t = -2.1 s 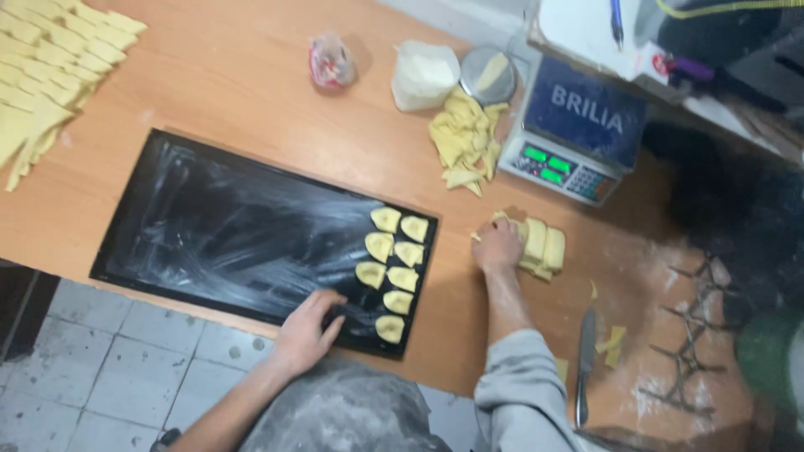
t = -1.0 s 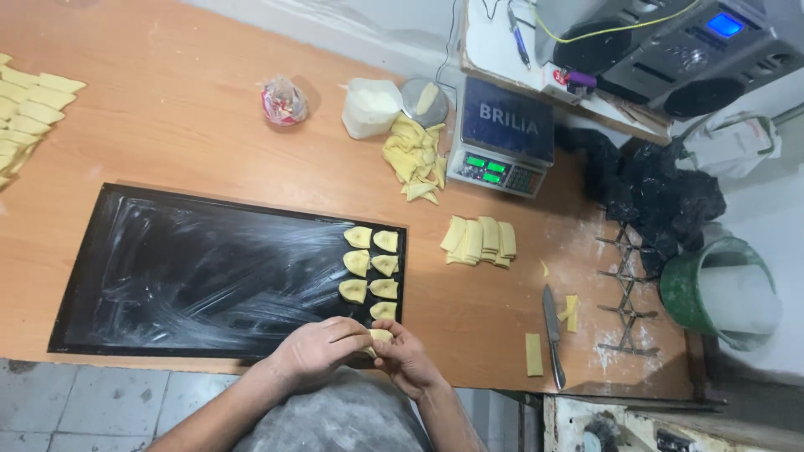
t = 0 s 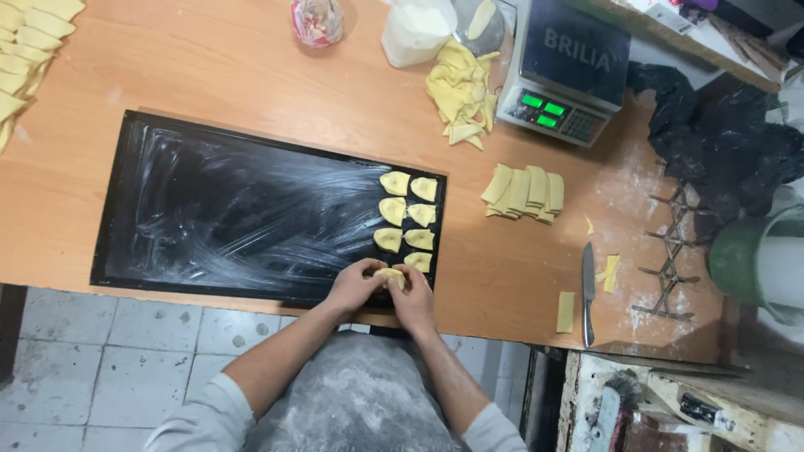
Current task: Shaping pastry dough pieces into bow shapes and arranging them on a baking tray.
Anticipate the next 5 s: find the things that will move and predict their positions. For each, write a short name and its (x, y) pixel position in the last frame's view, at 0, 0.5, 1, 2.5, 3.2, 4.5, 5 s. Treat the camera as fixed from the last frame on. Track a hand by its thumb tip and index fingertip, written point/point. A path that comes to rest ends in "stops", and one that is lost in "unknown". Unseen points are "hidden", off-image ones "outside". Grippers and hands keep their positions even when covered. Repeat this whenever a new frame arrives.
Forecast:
small yellow dough piece: (389, 276) (388, 259) (391, 269) stops
small yellow dough piece: hidden hidden (489, 191) (388, 305) (376, 285) hidden (383, 308)
small yellow dough piece: hidden hidden hidden hidden hidden (467, 242) (396, 243)
left hand: (382, 276)/(381, 265) (383, 261)/(377, 252) (374, 266)/(360, 255) (369, 294)/(377, 300) (375, 290)/(365, 278) (444, 262)/(467, 237) (389, 251)/(384, 244)
right hand: (389, 278)/(396, 267) (389, 281)/(390, 266) (480, 207)/(489, 195) (384, 318)/(394, 297) (386, 297)/(388, 293) (477, 238)/(470, 229) (401, 249)/(413, 240)

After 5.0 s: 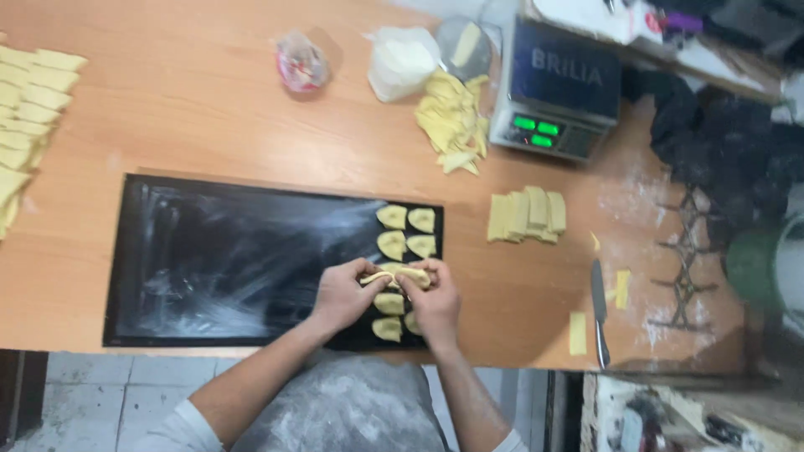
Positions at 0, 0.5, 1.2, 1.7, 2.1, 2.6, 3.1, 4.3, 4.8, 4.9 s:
small yellow dough piece: (394, 275) (359, 263) (356, 214) (368, 216) stops
small yellow dough piece: hidden hidden hidden hidden (502, 217) (471, 282) (394, 280) (367, 240) stops
small yellow dough piece: hidden hidden hidden hidden hidden hidden hidden hidden (525, 198) (506, 207)
left hand: (388, 284)/(382, 276) (337, 258)/(350, 262) (354, 218)/(347, 213) (341, 238)/(332, 227) (374, 283)/(364, 266) (443, 301)/(466, 280) (387, 275)/(397, 283) (345, 259)/(339, 244) (391, 276)/(384, 255) (424, 281)/(417, 250)
right hand: (400, 279)/(412, 269) (353, 271)/(358, 253) (364, 225)/(360, 213) (486, 236)/(485, 234) (514, 210)/(508, 207) (477, 282)/(465, 272) (395, 300)/(399, 266) (495, 238)/(503, 231) (527, 197)/(529, 194) (519, 201)/(517, 193)

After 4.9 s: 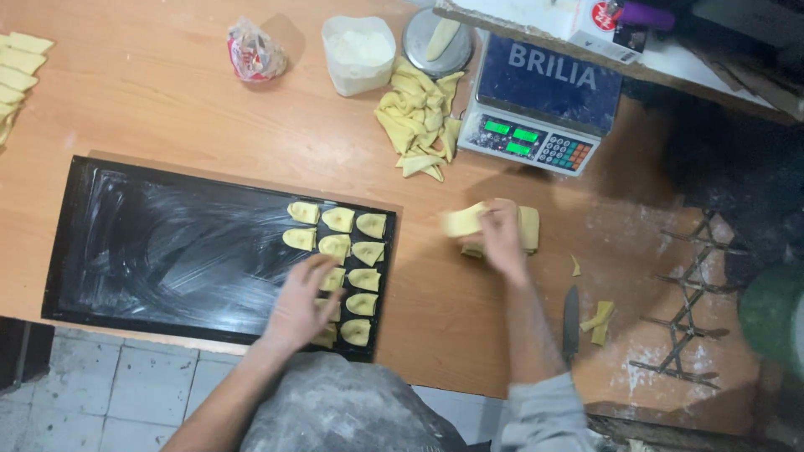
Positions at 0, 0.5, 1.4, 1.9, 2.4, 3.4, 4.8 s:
small yellow dough piece: (466, 221) (353, 311) (302, 275) stops
small yellow dough piece: hidden hidden hidden hidden hidden (348, 326) (302, 298)
left hand: (340, 295)/(335, 261) (329, 326)/(333, 311) (291, 280)/(294, 266) (301, 274)/(302, 261) (286, 285)/(282, 269) (314, 348)/(327, 331) (297, 301)/(295, 290)
right hand: (477, 216)/(478, 207) (353, 316)/(364, 298) (303, 279)/(315, 266) (319, 295)/(308, 275) (471, 266)/(484, 252) (346, 330)/(351, 314) (308, 320)/(303, 305)

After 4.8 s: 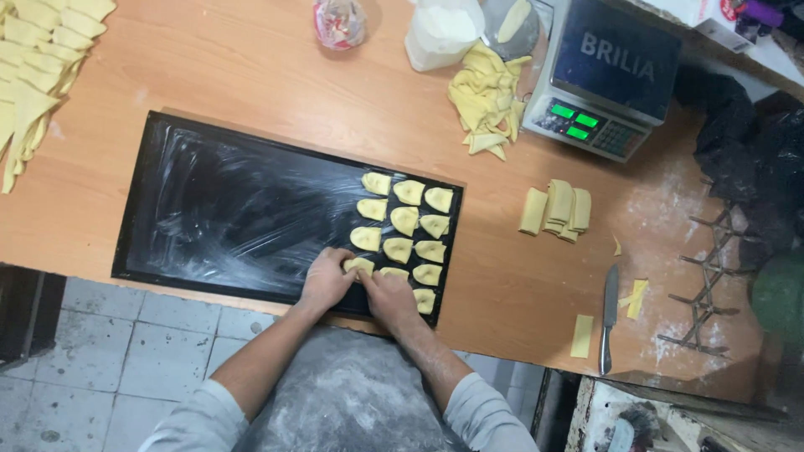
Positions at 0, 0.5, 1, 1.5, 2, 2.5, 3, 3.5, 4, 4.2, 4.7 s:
black baking tray with white grease streaks: (289, 221) (289, 221) (289, 221) (289, 221) (289, 221) (289, 221) (289, 221) (289, 221) (294, 221) (296, 225) (267, 311)
small yellow dough piece: (394, 274) (394, 274) (394, 274) (394, 274) (394, 274) (394, 274) (394, 274) (394, 274) (400, 274) (402, 276) (376, 359)
small yellow dough piece: (387, 304) (387, 304) (387, 304) (387, 304) (387, 304) (387, 304) (387, 304) (387, 304) (395, 298) (397, 301) (370, 388)
small yellow dough piece: (376, 183) (376, 183) (376, 183) (376, 183) (376, 183) (376, 183) (376, 183) (376, 183) (380, 179) (382, 182) (355, 256)
small yellow dough piece: (372, 208) (372, 208) (372, 208) (372, 208) (372, 208) (372, 208) (372, 208) (372, 208) (377, 205) (378, 208) (352, 284)
small yellow dough piece: (366, 239) (366, 239) (366, 239) (366, 239) (366, 239) (366, 239) (366, 239) (366, 239) (371, 235) (372, 238) (347, 316)
small yellow dough piece: (359, 266) (360, 270) (360, 270) (360, 270) (360, 270) (360, 270) (360, 270) (360, 270) (364, 268) (365, 268) (337, 352)
small yellow dough piece: hidden hidden (534, 197) (455, 289) (365, 311) (354, 296) (356, 295) (355, 291) (359, 294) (362, 297) (332, 384)
left hand: (356, 268)/(352, 258) (347, 264)/(337, 248) (395, 260)/(388, 237) (442, 303)/(448, 289) (355, 297)/(365, 304) (353, 299)/(347, 286) (356, 298)/(347, 287) (353, 296)/(343, 283) (273, 286)/(281, 310) (266, 291)/(280, 309) (227, 382)/(232, 372)
right hand: (369, 286)/(364, 272) (522, 236)/(534, 226) (538, 198)/(541, 191) (457, 293)/(460, 282) (357, 327)/(369, 307) (360, 298)/(370, 289) (359, 314)/(358, 302) (353, 315)/(358, 300) (432, 300)/(442, 292) (446, 305)/(449, 299) (443, 313)/(422, 309)

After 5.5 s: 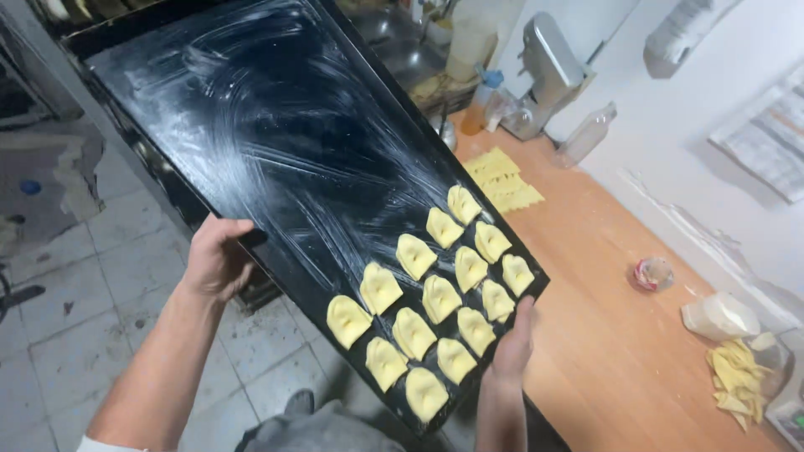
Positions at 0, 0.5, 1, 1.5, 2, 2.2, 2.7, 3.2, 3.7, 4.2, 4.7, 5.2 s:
black baking tray with white grease streaks: (314, 195) (279, 146) outside hidden hidden hidden hidden hidden hidden hidden hidden hidden
plain black baking tray: hidden hidden hidden outside (404, 328) (435, 371) (500, 367) (540, 347) (531, 294) (531, 294) (542, 334) (545, 340)
crumpled clear and red plastic wrapper: (652, 274) (652, 274) (652, 274) (652, 274) (652, 274) (652, 274) (652, 274) (652, 274) (598, 263) (566, 358) (589, 433) (632, 449)
small yellow dough piece: (413, 333) (287, 211) hidden hidden hidden hidden hidden hidden hidden hidden hidden hidden
small yellow dough piece: (386, 363) (231, 232) hidden hidden hidden hidden hidden hidden hidden hidden hidden hidden
small yellow dough piece: (464, 203) (394, 110) hidden hidden hidden hidden hidden hidden hidden hidden hidden hidden
small yellow dough piece: (443, 227) (363, 123) hidden hidden hidden hidden hidden hidden hidden hidden hidden hidden
small yellow dough piece: (416, 255) (316, 138) hidden hidden hidden hidden hidden hidden hidden hidden hidden hidden
small yellow dough piece: (379, 288) (252, 152) hidden hidden hidden hidden hidden hidden hidden hidden hidden hidden
small yellow dough piece: (348, 320) (191, 172) hidden hidden hidden hidden hidden hidden hidden hidden hidden hidden
left hand: (249, 231)/(263, 205) (42, 77)/(53, 67) (160, 49)/(175, 16) (94, 80)/(112, 54) (289, 260)/(309, 261) (353, 283)/(365, 292) (388, 321)/(392, 332) (443, 285)/(432, 276) (439, 275)/(442, 255) (447, 264)/(451, 245) (454, 269)/(459, 250) (455, 273)/(460, 252)
right hand: (534, 308)/(517, 292) (440, 221)/(417, 237) outside (345, 118)/(340, 90) outside outside outside (598, 372)/(603, 371) (593, 275)/(600, 282) (531, 378)/(549, 371) (556, 447)/(561, 438) outside/(605, 451)

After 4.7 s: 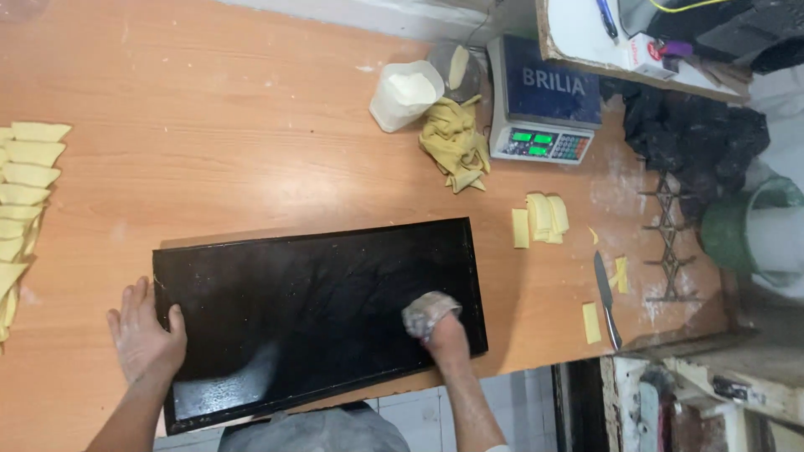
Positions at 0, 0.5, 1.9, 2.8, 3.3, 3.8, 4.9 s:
plain black baking tray: (320, 320) (328, 320) (281, 333) (327, 300) (312, 292) (308, 296) (258, 329)
crumpled clear and red plastic wrapper: (430, 313) (461, 284) (285, 398) (452, 238) (455, 288) (374, 270) (311, 315)
left hand: (178, 311)/(148, 284) (184, 311)/(154, 284) (167, 316)/(162, 294) (175, 323)/(167, 299) (168, 318)/(157, 293) (163, 320)/(153, 295) (157, 323)/(148, 299)
right hand: (421, 318)/(418, 305) (455, 281)/(448, 277) (304, 398)/(300, 392) (442, 253)/(440, 255) (428, 323)/(424, 316) (381, 276)/(386, 270) (305, 317)/(305, 319)

